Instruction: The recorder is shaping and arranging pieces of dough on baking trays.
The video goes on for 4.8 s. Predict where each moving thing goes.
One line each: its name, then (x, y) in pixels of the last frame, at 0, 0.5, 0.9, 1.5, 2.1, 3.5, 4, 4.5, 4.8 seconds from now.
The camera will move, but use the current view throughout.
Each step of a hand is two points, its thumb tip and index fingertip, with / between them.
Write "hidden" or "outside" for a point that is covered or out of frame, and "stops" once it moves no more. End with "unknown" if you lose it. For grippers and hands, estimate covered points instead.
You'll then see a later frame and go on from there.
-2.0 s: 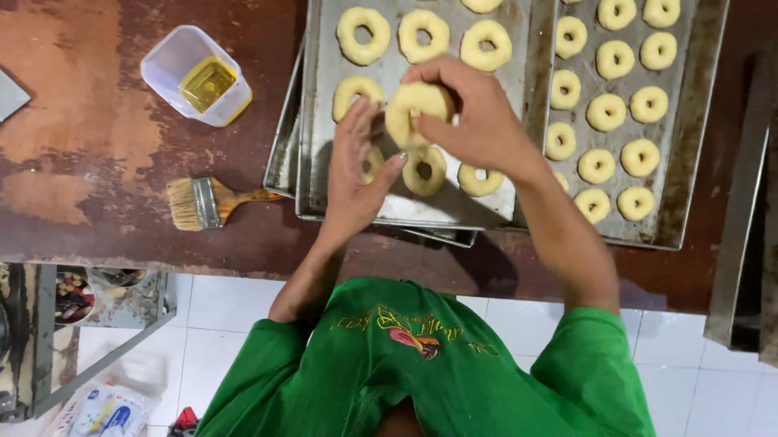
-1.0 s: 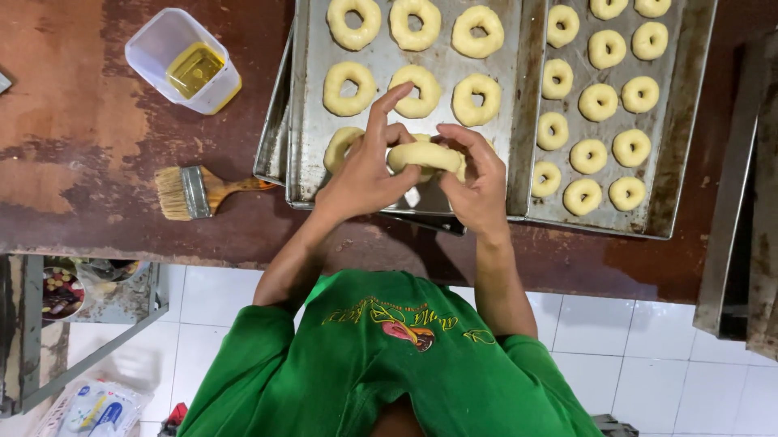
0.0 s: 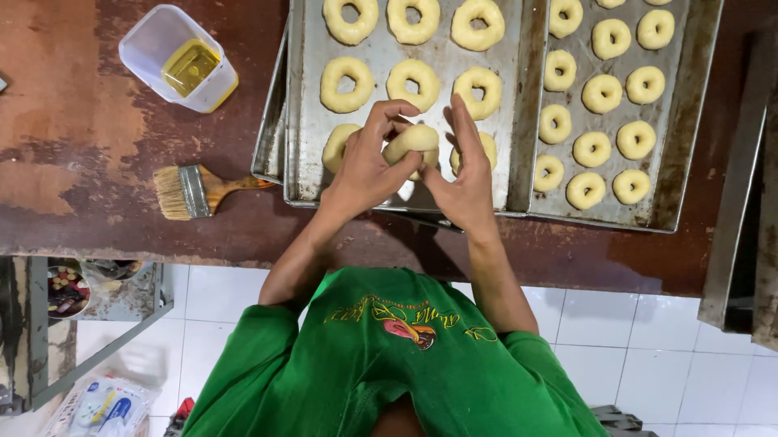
raw dough ring: (412, 144) (417, 154) (427, 159) (431, 154) (411, 159) outside hidden hidden hidden
left hand: (417, 153)/(410, 109) (404, 162)/(419, 131) (407, 166)/(418, 150) (420, 179)/(407, 92) (403, 173)/(422, 89) (251, 93)/(218, 49) (242, 91)/(212, 50) (278, 108)/(256, 66) (392, 143)/(354, 66)
right hand: (423, 160)/(449, 101) (428, 169)/(431, 135) (435, 163)/(432, 148) (436, 161)/(439, 144) (421, 169)/(420, 126) unknown

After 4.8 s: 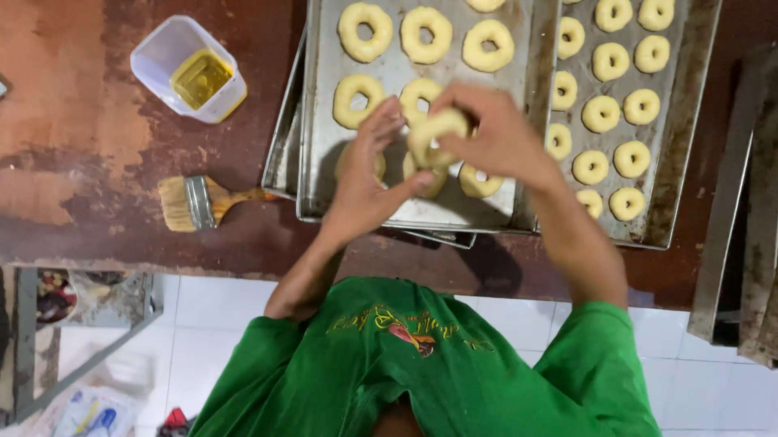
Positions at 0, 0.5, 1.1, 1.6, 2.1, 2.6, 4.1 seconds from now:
raw dough ring: (436, 136) (459, 190) (441, 177) (444, 183) (430, 172) (434, 178) (434, 182)
left hand: (424, 176)/(391, 104) (459, 207)/(463, 146) (433, 186)/(433, 146) (433, 190)/(434, 150) (435, 180)/(424, 157) (430, 186)/(431, 165) (421, 190)/(425, 173)
right hand: (442, 133)/(435, 112) (465, 207)/(470, 153) (444, 197)/(458, 151) (446, 190)/(445, 151) (438, 182)/(441, 154) (443, 187)/(445, 160) (445, 190)/(442, 179)

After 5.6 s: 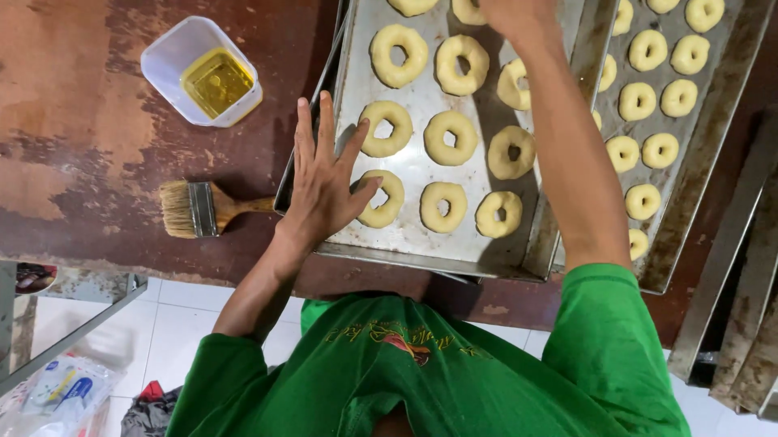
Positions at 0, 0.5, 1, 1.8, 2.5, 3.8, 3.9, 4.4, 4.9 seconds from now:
raw dough ring: hidden hidden hidden (463, 249) (437, 238) stops
left hand: (379, 181)/(366, 122) (377, 181)/(364, 129) (376, 192)/(366, 144) (410, 221)/(423, 179) (444, 253)/(440, 179) (436, 245)/(439, 203) (437, 250)/(446, 212) (437, 244)/(440, 222) (433, 245)/(438, 178)

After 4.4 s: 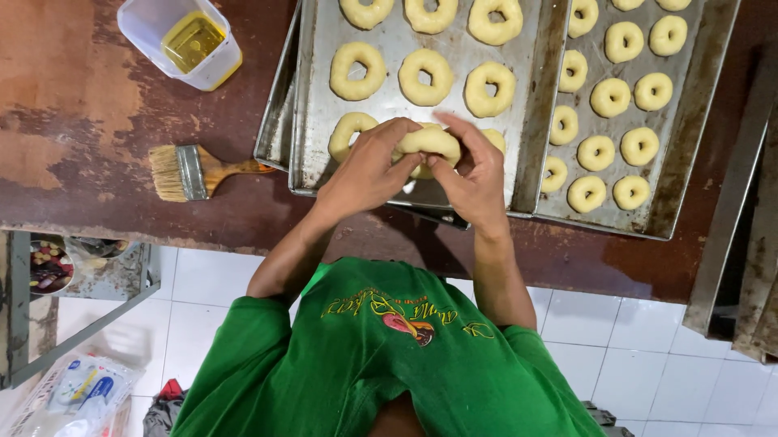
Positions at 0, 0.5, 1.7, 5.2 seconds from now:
raw dough ring: (427, 146) (421, 145) (420, 159) outside
left hand: (420, 157)/(422, 132) (415, 156)/(414, 77) (418, 178)/(414, 157) (328, 108)/(290, 36)
right hand: (431, 157)/(437, 115) (436, 162)/(433, 116) (437, 162)/(430, 139) unknown

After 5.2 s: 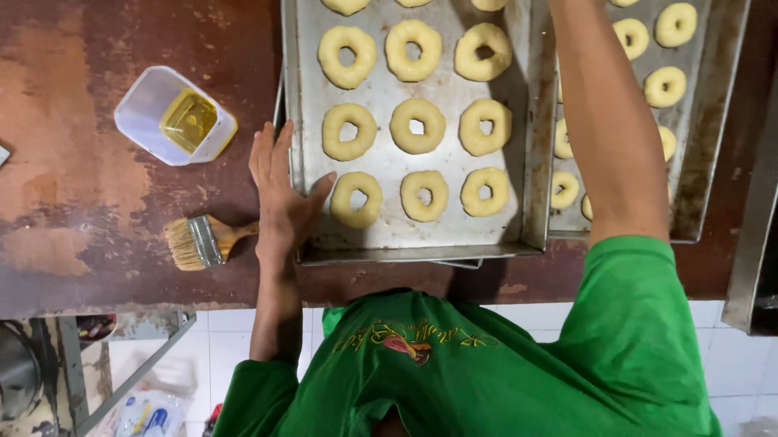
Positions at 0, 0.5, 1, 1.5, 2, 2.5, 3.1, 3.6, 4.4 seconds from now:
raw dough ring: hidden (430, 221) (434, 254) (444, 246) (425, 247) (440, 238) (437, 239) (435, 244) (430, 246)
left hand: (332, 181)/(288, 126) (411, 240)/(391, 180) (427, 270)/(432, 227) (443, 274)/(429, 209) (429, 264)/(432, 211) (432, 252)/(424, 194) (433, 260)/(438, 218) (422, 255)/(399, 175) (424, 261)/(431, 225)

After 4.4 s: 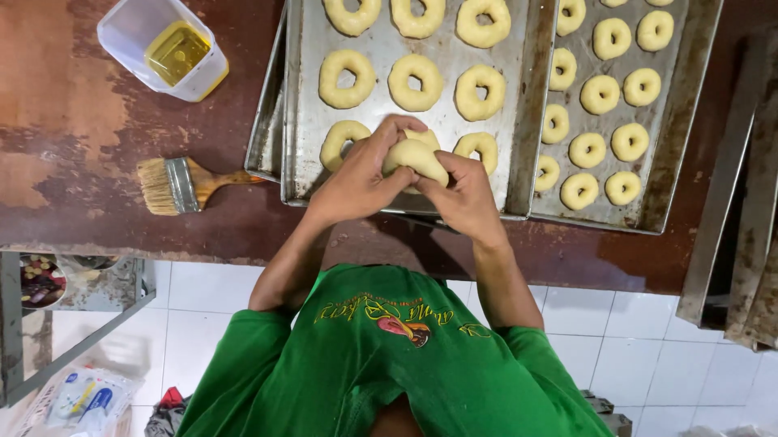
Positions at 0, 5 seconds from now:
left hand: (410, 170)/(419, 131) outside
right hand: (413, 181)/(414, 175) (291, 431)/(256, 387)

